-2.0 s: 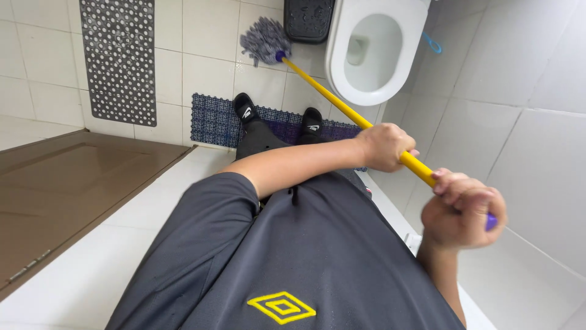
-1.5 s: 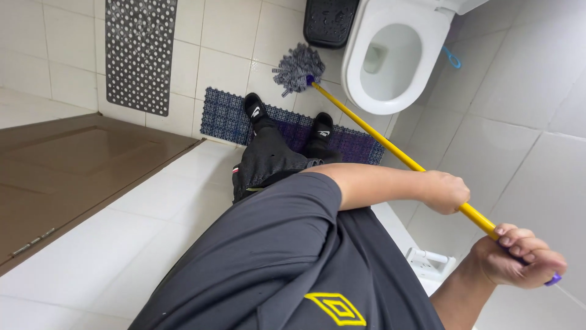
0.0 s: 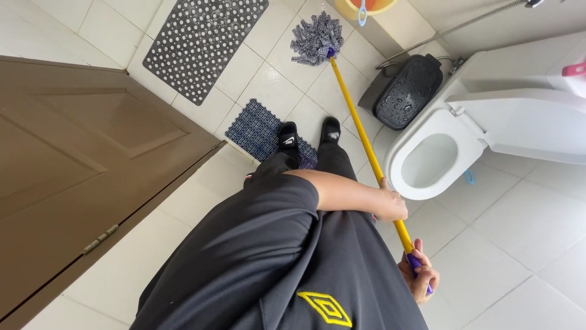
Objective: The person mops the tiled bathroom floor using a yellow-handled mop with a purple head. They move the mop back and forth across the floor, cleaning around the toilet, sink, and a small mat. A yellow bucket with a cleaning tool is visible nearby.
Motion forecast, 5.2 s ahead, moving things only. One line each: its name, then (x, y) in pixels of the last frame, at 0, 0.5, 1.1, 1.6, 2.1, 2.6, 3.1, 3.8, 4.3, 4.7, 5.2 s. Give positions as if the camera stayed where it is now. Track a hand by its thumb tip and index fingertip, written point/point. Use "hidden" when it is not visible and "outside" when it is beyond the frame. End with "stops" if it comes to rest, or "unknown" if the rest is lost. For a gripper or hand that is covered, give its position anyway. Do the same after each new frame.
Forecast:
yellow-handled mop: (363, 135) (359, 51) outside outside outside outside outside outside outside outside outside
left hand: (390, 216)/(396, 221) (398, 124)/(400, 126) (334, 13)/(334, 17) outside (156, 27)/(159, 28) outside outside outside outside outside outside
right hand: (437, 274)/(422, 270) (446, 156)/(439, 157) (368, 22)/(365, 30) outside (134, 27)/(139, 28) outside outside outside outside outside outside

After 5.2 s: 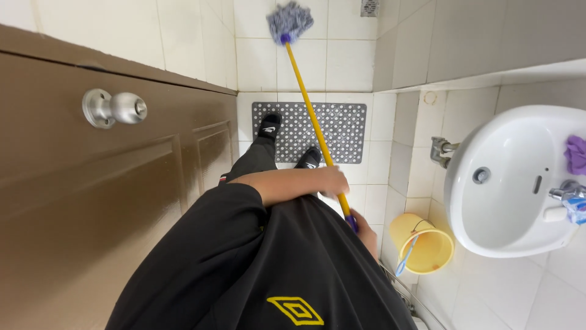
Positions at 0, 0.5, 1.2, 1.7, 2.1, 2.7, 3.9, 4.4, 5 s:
yellow-handled mop: (314, 121) (277, 31) (333, 148) (262, 26) (290, 68) (330, 151) (316, 163) (281, 93) (312, 135)
left hand: (336, 198)/(335, 194) (305, 112)/(308, 101) (365, 238)/(357, 220) (292, 99)/(295, 91) (324, 149)/(319, 139) (365, 226)/(365, 222) (361, 240)/(352, 225) (314, 157)/(315, 155) (354, 205)/(348, 201)
right hand: (345, 221)/(352, 209) (309, 127)/(315, 114) (379, 254)/(389, 245) (294, 118)/(302, 106) (329, 172)/(334, 156) (387, 254)/(394, 245) (375, 265)/(382, 250) (331, 179)/(334, 173) (364, 238)/(370, 223)

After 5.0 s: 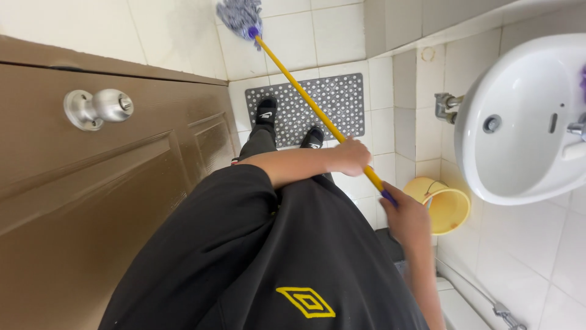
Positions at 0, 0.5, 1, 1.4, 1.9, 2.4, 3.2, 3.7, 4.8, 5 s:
yellow-handled mop: (311, 104) (342, 124) (277, 79) (347, 126) (369, 138) (360, 20) (367, 140) (353, 53) (345, 119) (337, 91)
left hand: (365, 169)/(358, 167) (391, 188)/(387, 186) (333, 142)/(319, 141) (393, 191)/(385, 185) (375, 214)/(376, 205) (339, 122)/(352, 95) (373, 223)/(375, 212) (361, 135)/(370, 116) (357, 191)/(357, 188) (351, 153)/(351, 154)
right hand: (381, 199)/(385, 184) (415, 217)/(422, 203) (336, 165)/(340, 151) (414, 222)/(419, 208) (397, 242)/(402, 235) (359, 108)/(368, 100) (394, 249)/(397, 238) (368, 156)/(375, 141) (380, 236)/(386, 223) (369, 200)/(376, 185)

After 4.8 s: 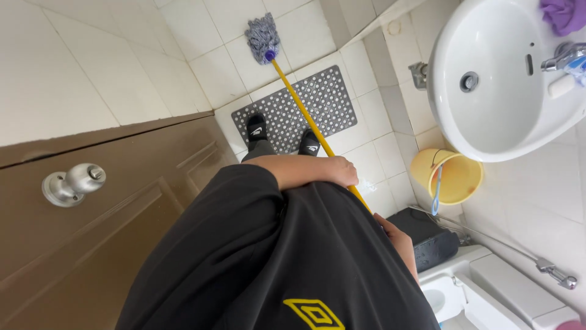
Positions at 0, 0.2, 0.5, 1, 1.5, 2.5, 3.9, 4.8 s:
yellow-handled mop: (312, 124) (297, 100) (256, 37) (270, 51) (337, 142) (263, 67) (182, 40) (378, 129)
left hand: (346, 188)/(346, 184) (331, 153)/(331, 153) (280, 111)/(279, 87) (309, 133)/(307, 99) (376, 197)/(371, 192) (330, 126)/(328, 129) (255, 121)/(238, 86) (410, 209)/(414, 194)
right hand: (372, 229)/(376, 214) (353, 196)/(358, 180) (306, 116)/(312, 102) (328, 130)/(334, 118) (404, 239)/(410, 225) (340, 153)/(341, 140) (257, 93)/(261, 81) (433, 237)/(438, 226)

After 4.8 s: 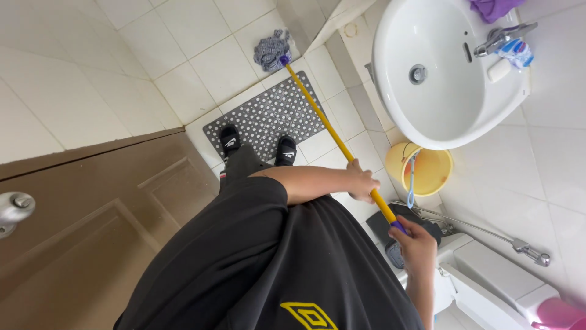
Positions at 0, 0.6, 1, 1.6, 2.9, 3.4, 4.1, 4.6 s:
yellow-handled mop: (331, 129) (253, 24) outside (321, 133) (250, 26) (316, 135) (244, 29) (274, 81)
left hand: (371, 204)/(374, 189) (288, 119)/(296, 95) (271, 94)/(279, 72) (353, 214)/(354, 202) (280, 108)/(287, 92) (358, 222)/(357, 216) (272, 98)/(275, 96) (336, 157)/(330, 151)
right hand: (392, 229)/(397, 217) (291, 114)/(297, 102) (266, 88)/(275, 79) (375, 235)/(374, 225) (281, 110)/(290, 103) (380, 238)/(380, 229) (273, 108)/(279, 97) (344, 170)/(348, 155)

